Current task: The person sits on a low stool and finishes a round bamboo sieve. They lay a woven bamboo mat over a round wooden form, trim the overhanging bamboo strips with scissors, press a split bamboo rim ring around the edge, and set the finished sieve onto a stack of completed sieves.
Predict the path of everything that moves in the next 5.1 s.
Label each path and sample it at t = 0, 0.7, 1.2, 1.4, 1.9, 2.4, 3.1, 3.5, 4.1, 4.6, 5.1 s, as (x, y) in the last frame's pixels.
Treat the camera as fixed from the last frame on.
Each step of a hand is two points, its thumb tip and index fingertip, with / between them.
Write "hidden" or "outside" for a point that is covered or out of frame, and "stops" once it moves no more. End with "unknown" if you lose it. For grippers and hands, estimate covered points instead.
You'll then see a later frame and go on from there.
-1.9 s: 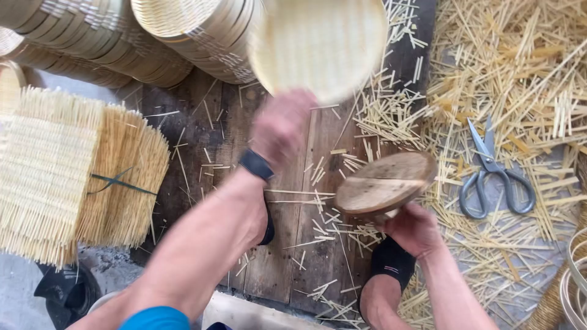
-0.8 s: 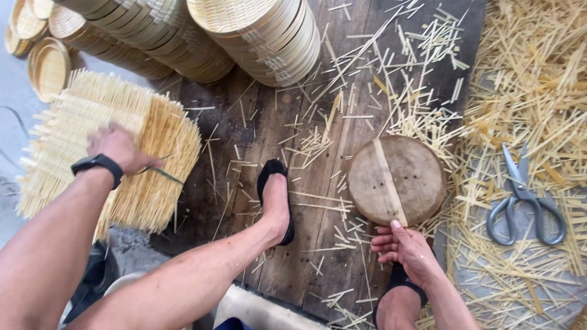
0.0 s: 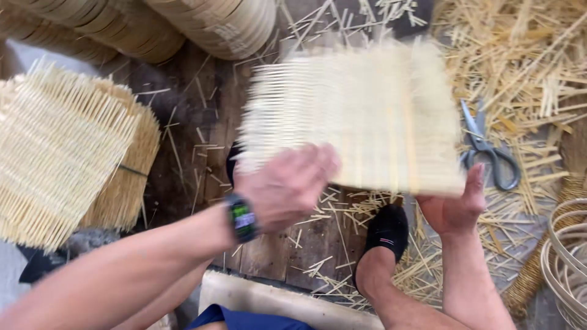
woven bamboo mat: (353, 121) (383, 150) (395, 154) (395, 154) (395, 154) (395, 154) (395, 154) (395, 154) (386, 162) (396, 141) (390, 151)
bamboo rim ring: hidden hidden outside outside (425, 179) (399, 149) (386, 148) (391, 154) (383, 164) (392, 149) (388, 156)
left hand: (316, 178)/(331, 151) (326, 145)/(323, 137) (349, 121)/(325, 88) (411, 120)/(393, 97) (365, 125)/(368, 144) (349, 127)/(346, 121) (337, 134)/(340, 131) (342, 140)/(341, 137) (344, 145)/(339, 137) (401, 109)/(403, 105) (405, 100)/(397, 107)
right hand: (481, 162)/(423, 157) (422, 171)/(430, 164) outside outside (526, 155)/(493, 182) (459, 162)/(465, 153) (438, 156)/(445, 150) (442, 164)/(450, 158) (429, 174)/(443, 166) (358, 183)/(366, 150) (419, 110)/(415, 111)

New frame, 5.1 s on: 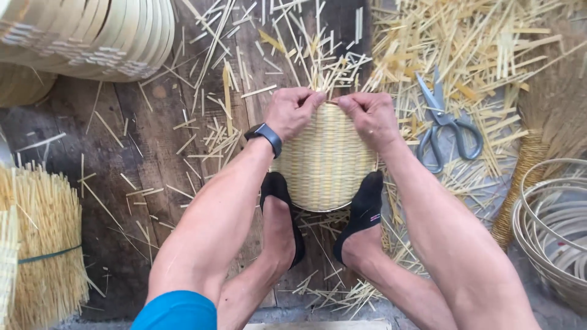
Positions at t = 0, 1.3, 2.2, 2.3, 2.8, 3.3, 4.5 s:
round wooden form: hidden (319, 145) (301, 146) (303, 147) (309, 143) (345, 150) (314, 151)
woven bamboo mat: (323, 156) (322, 147) (304, 146) (306, 147) (309, 143) (345, 150) (315, 151)
large metal scissors: (443, 120) (421, 122) (391, 166) (377, 153) (402, 160) (390, 177) (383, 162)
left hand: (323, 94)/(318, 101) (304, 170)/(317, 153) (329, 160)/(300, 124) (329, 159)/(300, 125) (335, 156)/(300, 121) (347, 145)/(312, 102) (342, 168)/(300, 129)
right hand: (340, 101)/(337, 101) (415, 162)/(436, 143) (386, 184)/(412, 174) (376, 168)/(408, 160) (404, 188)/(429, 169) (391, 196)/(416, 180) (381, 173)/(410, 169)

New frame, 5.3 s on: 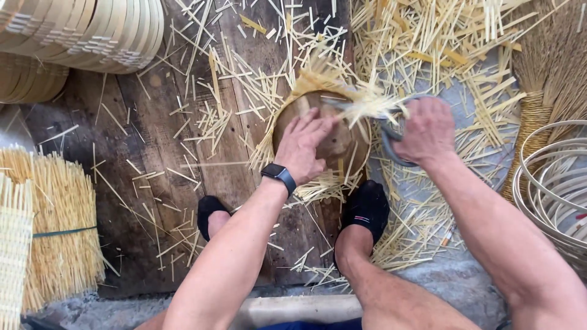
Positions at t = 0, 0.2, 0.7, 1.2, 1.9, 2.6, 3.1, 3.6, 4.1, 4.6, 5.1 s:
round wooden form: (321, 136) (313, 132) (321, 132) (320, 135) (317, 130) (306, 126) (313, 131) (319, 140) (330, 148) (330, 141) (318, 128)
woven bamboo mat: (321, 136) (313, 132) (321, 131) (320, 135) (317, 130) (306, 126) (314, 131) (319, 140) (330, 147) (330, 141) (318, 128)
bamboo rim ring: hidden hidden hidden hidden hidden hidden hidden (319, 140) (331, 147) (330, 141) (318, 128)
large metal scissors: (381, 110) (392, 112) (394, 108) (378, 104) (386, 108) (388, 104) (374, 101) (442, 80) stops
left hand: (317, 160)/(339, 114) (313, 159)/(328, 118) (339, 163)/(341, 132) (345, 162)/(333, 117) (318, 156)/(321, 104) (344, 153)/(323, 120) (336, 171)/(334, 157) (292, 96)/(282, 93) (327, 97)/(315, 97) (286, 142)/(281, 141) (294, 160)/(296, 156)
right hand: (386, 123)/(414, 117) (415, 119)/(428, 120) (409, 119)/(425, 115) (403, 115)/(414, 106) (397, 123)/(420, 115) (403, 115)/(421, 114) (391, 116)/(413, 108) (418, 126)/(447, 111) (368, 141)/(374, 141) (373, 154)/(372, 150) (356, 158)/(355, 162)

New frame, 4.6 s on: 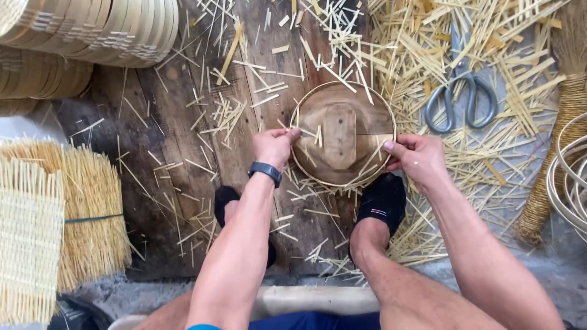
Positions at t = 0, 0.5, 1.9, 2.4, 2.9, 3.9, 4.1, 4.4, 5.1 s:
round wooden form: (342, 135) (330, 122) (426, 143) (429, 140) (381, 145) (332, 134) (333, 132) (332, 108) hidden
woven bamboo mat: (342, 135) (330, 122) (285, 101) outside outside outside outside hidden hidden
woven bamboo mat: (25, 238) (25, 238) (25, 238) (25, 238) (25, 238) (25, 238) (25, 238) (44, 218) (296, 138)
bamboo rim ring: (342, 135) (330, 122) (285, 101) outside outside outside outside hidden hidden
left hand: (298, 135)/(293, 135) (305, 154)/(308, 150) (267, 163)/(278, 144) (20, 23)/(23, 3) (251, 105)/(260, 99) (14, 32)/(21, 24) (20, 38)/outside (79, 215)/outside (274, 200)/(278, 171)
right hand: (386, 149)/(386, 145) (368, 152)/(368, 156) (464, 147)/(437, 133) (467, 142)/(443, 139) (421, 138)/(384, 124) (376, 146)/(364, 158) (378, 145)/(368, 156) (372, 128)/(364, 138) (425, 99)/(380, 92)

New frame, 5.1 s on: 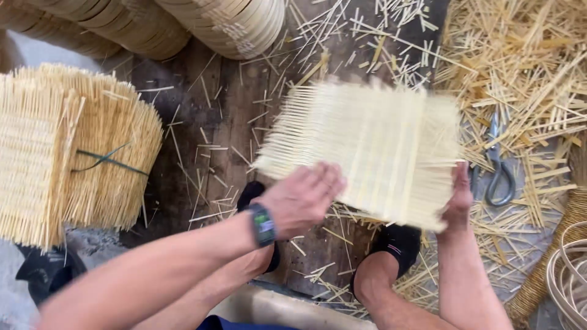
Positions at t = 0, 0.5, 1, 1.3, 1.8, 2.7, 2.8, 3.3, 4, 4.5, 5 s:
woven bamboo mat: (362, 151) (356, 147) (373, 145) (369, 144) (369, 144) (369, 144) (369, 144) (369, 144) (369, 144) (362, 147) (361, 142)
bamboo rim ring: hidden hidden outside outside (459, 159) (380, 132) (375, 134) (365, 143) (367, 142) (363, 151) (359, 151)
left hand: (323, 196)/(337, 172) (302, 150)/(296, 142) (314, 147)/(311, 136) (305, 129)/(276, 99) (387, 94)/(403, 92) (322, 96)/(331, 109) (322, 102)/(321, 109) (320, 132)/(316, 126) (323, 130)/(317, 126) (359, 114)/(361, 102) (363, 109)/(367, 110)
right hand: (468, 157)/(427, 144) (396, 171)/(399, 160) (519, 232)/(553, 228) outside (533, 269)/(512, 251) (447, 128)/(442, 135) (428, 144)/(437, 136) (414, 148)/(421, 140) (416, 153)/(420, 148) (334, 187)/(348, 144) (357, 148)/(362, 126)

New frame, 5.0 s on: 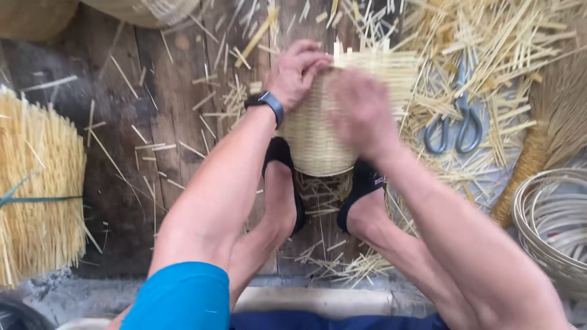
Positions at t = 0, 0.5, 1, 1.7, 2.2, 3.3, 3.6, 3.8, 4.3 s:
round wooden form: hidden hidden (337, 98) (335, 119) (334, 125) (336, 133) (331, 131) (326, 127) (327, 127)
woven bamboo mat: (328, 115) (336, 129) (347, 109) (351, 123) (351, 133) (351, 135) (343, 134) (338, 129) (335, 128)
large metal scissors: (460, 103) (460, 103) (460, 103) (437, 124) (436, 159) (384, 107) (394, 112) (388, 112) (396, 114)
left hand: (324, 64)/(328, 63) (330, 58)/(321, 73) (331, 138)/(348, 131) (348, 150)/(351, 108) (345, 154)/(331, 85) (324, 151)/(349, 103) (320, 150)/(352, 117) (335, 158)/(353, 118) (337, 167)/(344, 150)
right hand: (324, 117)/(326, 89) (390, 53)/(373, 56) (494, 170)/(487, 173) (416, 160)/(419, 155) (413, 170)/(428, 175) (402, 117)/(418, 120) (397, 121)/(420, 121) (409, 118)/(420, 125) (408, 118)/(422, 121)

